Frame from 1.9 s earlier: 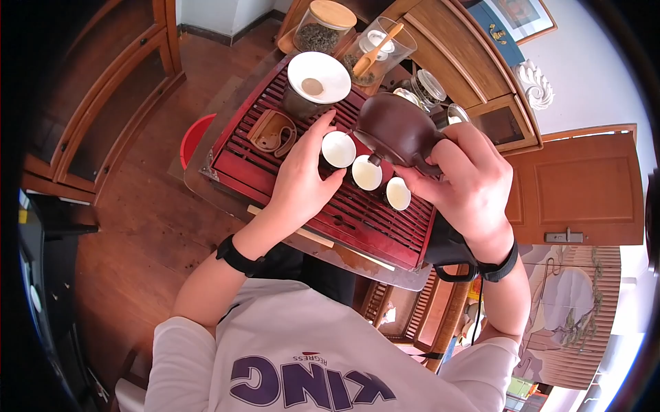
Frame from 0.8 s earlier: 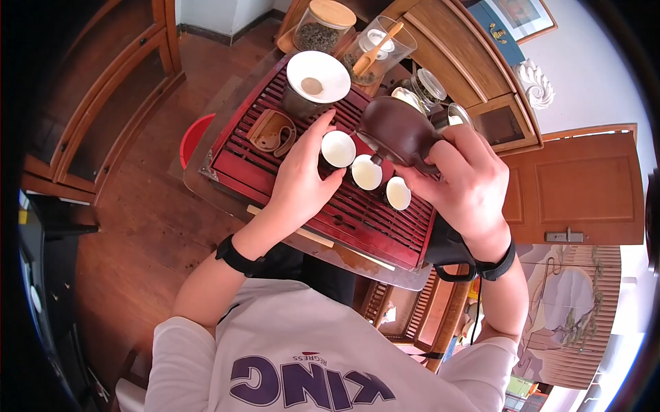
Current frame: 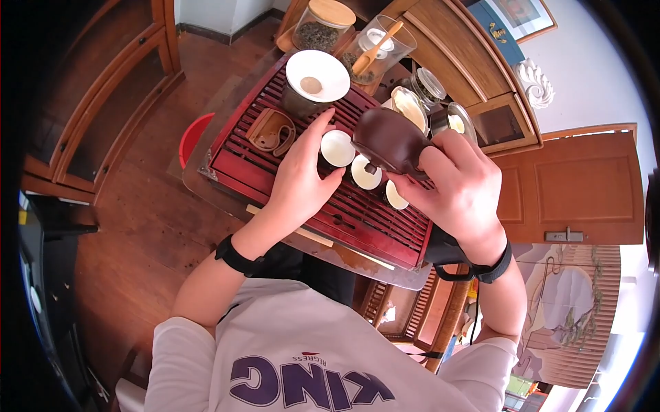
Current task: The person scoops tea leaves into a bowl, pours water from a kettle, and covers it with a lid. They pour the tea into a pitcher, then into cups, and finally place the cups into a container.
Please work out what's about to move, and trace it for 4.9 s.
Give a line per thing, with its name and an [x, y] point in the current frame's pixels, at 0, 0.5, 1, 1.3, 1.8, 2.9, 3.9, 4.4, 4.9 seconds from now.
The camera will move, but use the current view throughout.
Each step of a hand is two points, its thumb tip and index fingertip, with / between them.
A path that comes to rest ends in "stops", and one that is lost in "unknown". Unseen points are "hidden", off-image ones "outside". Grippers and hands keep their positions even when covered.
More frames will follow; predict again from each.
brown clay teapot: [391, 140] [390, 130] [393, 130] [392, 132] [389, 135] [391, 140] [444, 201] [439, 180] [439, 179]
right hand: [403, 176]/[430, 169] [404, 170]/[430, 164] [408, 170]/[433, 167] [408, 170]/[433, 170] [411, 174]/[431, 174] [401, 177]/[425, 174] [456, 213]/[446, 235] [441, 194]/[430, 208] [424, 212]/[431, 204]

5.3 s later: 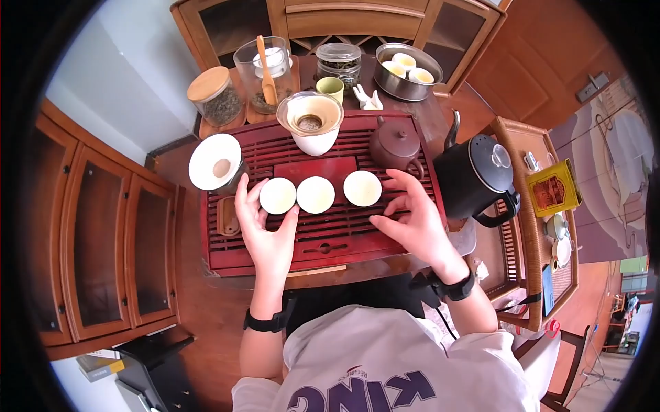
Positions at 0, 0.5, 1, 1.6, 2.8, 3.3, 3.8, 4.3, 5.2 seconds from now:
small teacup with white interior: [316, 195] [316, 195] [316, 195] [316, 195] [316, 195] [316, 195] [315, 195] [318, 199] [342, 101]
small teacup with white interior: [362, 188] [362, 187] [349, 173] [335, 183] [356, 187] stops
right hand: [374, 222]/[390, 170] [351, 207]/[366, 172] [336, 195]/[352, 154] [335, 205]/[338, 161] [350, 208]/[357, 168] [348, 210]/[354, 155] [320, 215]/[310, 172] [322, 216]/[317, 181] [336, 124]/[337, 85]

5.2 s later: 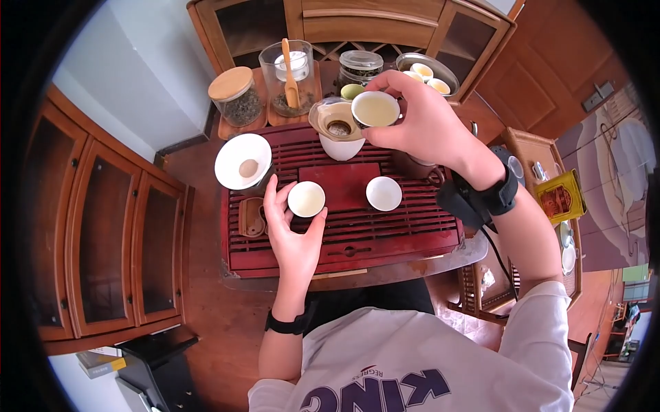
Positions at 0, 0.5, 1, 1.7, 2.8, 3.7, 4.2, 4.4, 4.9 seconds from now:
small teacup with white interior: [375, 110] [357, 106] [348, 101] [353, 195] [346, 212] stops
small teacup with white interior: [384, 194] [384, 194] [384, 194] [384, 194] [384, 193] [363, 95] [353, 98] [394, 138] [393, 216]
right hand: [370, 132]/[371, 94] [365, 123]/[348, 86] [358, 105]/[332, 87] [356, 212]/[347, 169] [379, 219]/[383, 161] [370, 110]/[353, 75] [368, 106]/[342, 81] [382, 161]/[389, 117] [385, 233]/[399, 193]

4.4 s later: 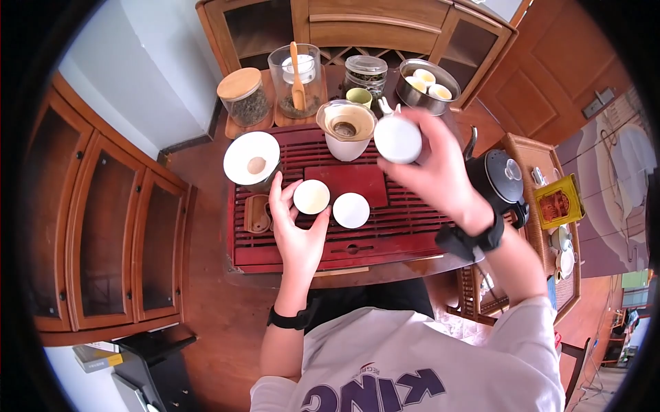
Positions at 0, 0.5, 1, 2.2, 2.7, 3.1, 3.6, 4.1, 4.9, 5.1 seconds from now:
small teacup with white interior: [311, 197] [310, 200] [328, 121] hidden [352, 106] [302, 221] [311, 219] [310, 216] [350, 207] [351, 205]
small teacup with white interior: [351, 210] [351, 210] [351, 210] [351, 210] [351, 210] [351, 210] [351, 210] [355, 213] [362, 218] [363, 217]
small teacup with white interior: [398, 139] [396, 216] [396, 213] [395, 213] [395, 212] [394, 213] [388, 207] [352, 211] [361, 214] [362, 213]
left hand: [325, 210]/[277, 171] [326, 213]/[274, 171] [343, 143]/[299, 74] [333, 109]/[375, 78] [341, 122]/[366, 76] [316, 230]/[290, 189] [324, 229]/[299, 196] [324, 225]/[301, 197] [360, 223]/[354, 197] [363, 223]/[356, 196]
right hand: [386, 161]/[394, 119] [388, 231]/[401, 193] [390, 230]/[403, 192] [392, 230]/[404, 192] [392, 230]/[404, 191] [390, 229]/[402, 192] [375, 224]/[394, 188] [343, 233]/[358, 191] [353, 231]/[370, 185] [355, 231]/[370, 185]

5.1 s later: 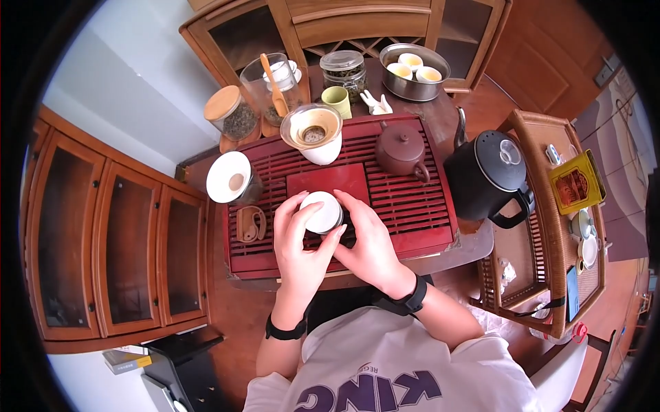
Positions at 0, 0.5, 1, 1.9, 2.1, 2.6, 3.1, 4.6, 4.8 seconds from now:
small teacup with white interior: [320, 212] [297, 207] [293, 206] [296, 206] [295, 207] [312, 195] [331, 196] [373, 205] [370, 203]
small teacup with white interior: [337, 221] [316, 214] [315, 212] [316, 212] [311, 212] [298, 213] stops
small teacup with white interior: [333, 218] [312, 211] [309, 209] [310, 210] hidden hidden hidden [331, 207] [331, 207]
left hand: [338, 228]/[320, 203] [319, 221]/[298, 196] [316, 224]/[275, 188] [313, 222]/[279, 193] [315, 223]/[282, 192] [314, 223]/[281, 192] [312, 222]/[281, 193] stops
right hand: [331, 236]/[339, 190] [332, 238]/[338, 188] [331, 238]/[337, 188] [324, 237]/[333, 183] [300, 233]/[306, 171] [310, 213]/[310, 172] [322, 216]/[331, 171] [364, 221]/[383, 171] [362, 221]/[379, 170]

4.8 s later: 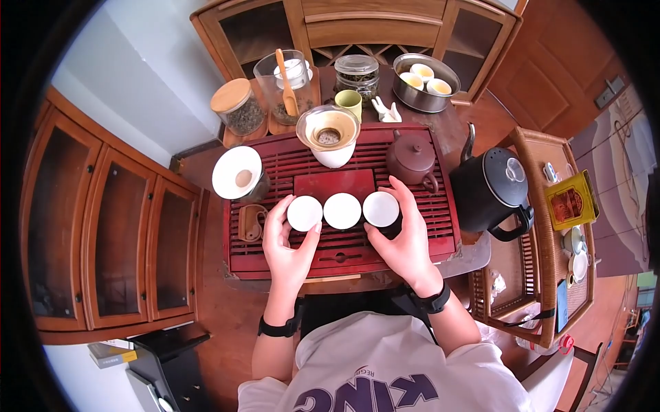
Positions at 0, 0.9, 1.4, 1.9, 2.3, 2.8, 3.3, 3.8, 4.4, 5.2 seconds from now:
white pitcher with glass strainer: [329, 137] [329, 137] [329, 137] [329, 137] [327, 136] [331, 137] [322, 120] [264, 144] [247, 155] [233, 162]
left hand: [316, 225]/[290, 196] [313, 225]/[291, 196] [314, 225]/[288, 196] [318, 226]/[291, 197] [314, 227]/[288, 199] [312, 231]/[287, 204] [302, 233]/[283, 213] [272, 228]/[233, 217] [272, 213]/[214, 190] [272, 216]/[215, 195]
right hand: [371, 227]/[392, 178] [373, 227]/[391, 181] [372, 228]/[391, 181] [362, 195]/[379, 115] [318, 165]/[324, 95] [327, 157]/[321, 114] [317, 143]/[312, 92] [287, 163]/[225, 123] [265, 174]/[206, 141] [251, 179]/[196, 157]

